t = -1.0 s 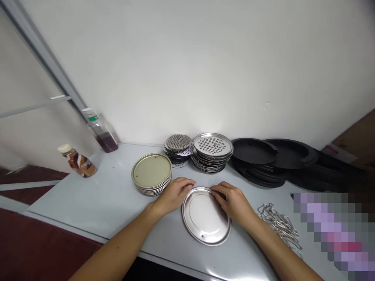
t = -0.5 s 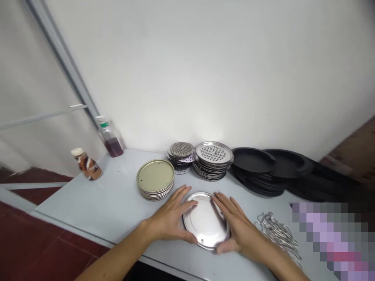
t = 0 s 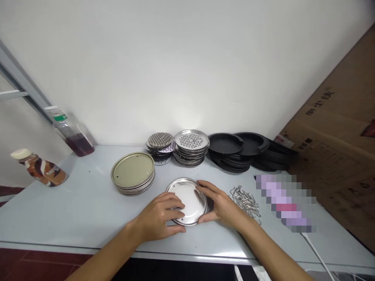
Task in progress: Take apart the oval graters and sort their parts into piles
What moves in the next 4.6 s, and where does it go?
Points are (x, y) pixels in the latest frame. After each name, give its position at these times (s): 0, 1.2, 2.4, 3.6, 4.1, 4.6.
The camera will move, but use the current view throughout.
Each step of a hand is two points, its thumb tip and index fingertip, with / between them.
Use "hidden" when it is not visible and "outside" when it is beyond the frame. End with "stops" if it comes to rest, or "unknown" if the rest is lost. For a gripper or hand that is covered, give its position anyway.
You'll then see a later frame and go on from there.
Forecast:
small perforated metal disc: (160, 140) (160, 140) (160, 140) (162, 138) (180, 190) (182, 202)
left hand: (185, 231)/(186, 218) (178, 222)/(176, 182) (165, 192)/(174, 189) (167, 146)/(157, 140) (177, 209)/(173, 190) (178, 227)/(177, 203)
right hand: (199, 225)/(194, 188) (197, 226)/(191, 191) (197, 195)/(192, 187) (196, 234)/(192, 184) (196, 233)/(195, 179) (196, 232)/(192, 182)

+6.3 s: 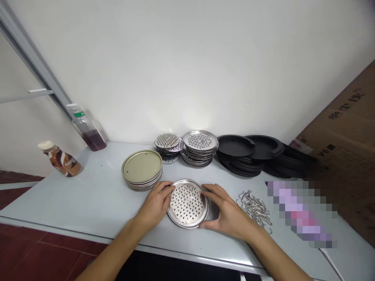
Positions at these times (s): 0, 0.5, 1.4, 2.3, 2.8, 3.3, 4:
rimmed perforated metal lid: (200, 141) (200, 141) (200, 141) (200, 141) (200, 141) (200, 139) (203, 133)
left hand: (168, 194)/(177, 187) (166, 196)/(178, 188) (166, 190)/(174, 182) (185, 228)/(188, 190) (184, 228)/(189, 190) (202, 152)/(199, 144) (196, 141)/(193, 141)
right hand: (201, 229)/(199, 193) (201, 229)/(200, 195) (212, 195)/(210, 183) (197, 233)/(191, 190) (199, 228)/(194, 191) (202, 236)/(196, 190) (204, 233)/(197, 190)

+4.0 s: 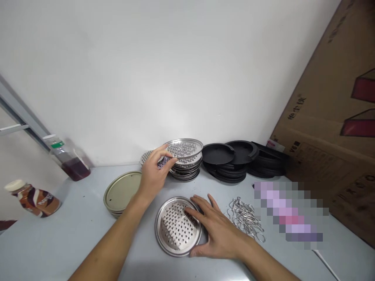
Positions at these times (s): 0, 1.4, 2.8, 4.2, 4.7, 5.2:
rimmed perforated metal lid: (182, 148) (180, 226) (180, 227) (178, 223) stops
left hand: (174, 159)/(172, 159) (164, 225)/(162, 208) (171, 270)/(167, 214) unknown
right hand: (196, 259)/(185, 208) (202, 262)/(192, 201) (198, 254)/(187, 210) (192, 250)/(187, 205) stops

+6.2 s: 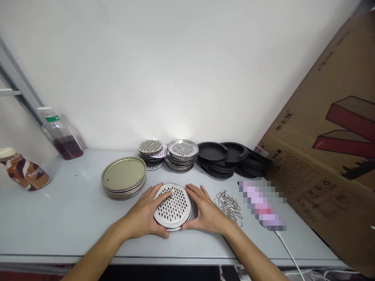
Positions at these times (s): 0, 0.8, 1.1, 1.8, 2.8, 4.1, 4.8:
shiny solid metal base plate: (173, 210) (173, 210) (173, 210) (173, 210) (170, 199) hidden hidden
rimmed perforated metal lid: (172, 205) (172, 205) (172, 205) (172, 205) (171, 195) (173, 200) (176, 201)
black plastic round holder: (212, 151) (212, 152) (213, 151) (211, 170) (199, 210) (181, 205) (181, 204)
right hand: (185, 230)/(184, 187) (209, 155)/(205, 160) (213, 155)/(211, 159) (224, 162)/(223, 160) (194, 173)/(191, 171) (190, 231)/(191, 181) (188, 233)/(189, 181)

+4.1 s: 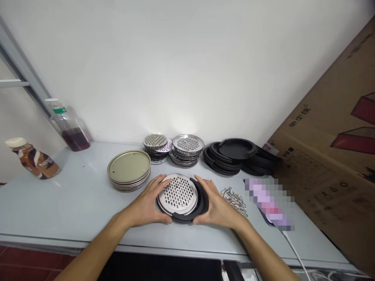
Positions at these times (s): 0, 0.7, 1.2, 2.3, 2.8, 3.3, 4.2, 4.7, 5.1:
rimmed perforated metal lid: (178, 194) (180, 196) (178, 196) (179, 198) (178, 196) (177, 196) (182, 185) hidden hidden
black plastic round holder: (185, 200) (186, 199) (183, 200) (182, 202) (182, 201) (181, 199) (185, 190) (176, 205) (176, 206)
left hand: (170, 222)/(171, 180) (172, 219)/(173, 180) (172, 222)/(173, 181) (169, 224)/(170, 176) (171, 223)/(172, 179) (171, 208)/(171, 179) (168, 199)/(164, 171) (166, 191)/(168, 179) (167, 192)/(168, 183)
right hand: (195, 225)/(196, 176) (192, 227)/(194, 176) (191, 226)/(190, 179) (192, 224)/(192, 179) (189, 224)/(191, 180) (193, 213)/(192, 181) (200, 198)/(194, 185) (193, 199)/(191, 196) (192, 203)/(189, 190)

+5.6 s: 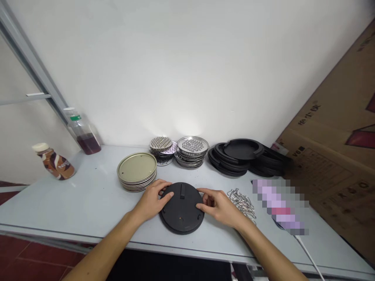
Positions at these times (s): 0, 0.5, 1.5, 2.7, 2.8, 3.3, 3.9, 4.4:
small metal wire hook: hidden hidden (228, 189) (185, 187) (185, 188) (184, 186) (186, 180) (184, 181)
left hand: (173, 192)/(174, 185) (172, 192)/(174, 185) (228, 205)/(226, 200) (180, 185)/(185, 185) (180, 186)/(185, 186) (179, 185)/(183, 185) (182, 180)/(184, 177) (180, 179)/(183, 179)
right hand: (197, 205)/(194, 193) (235, 188)/(228, 186) (236, 196)/(228, 191) (185, 183)/(184, 187) (185, 185)/(184, 187) (184, 188)/(186, 195) (189, 179)/(184, 182) (189, 182)/(183, 183)

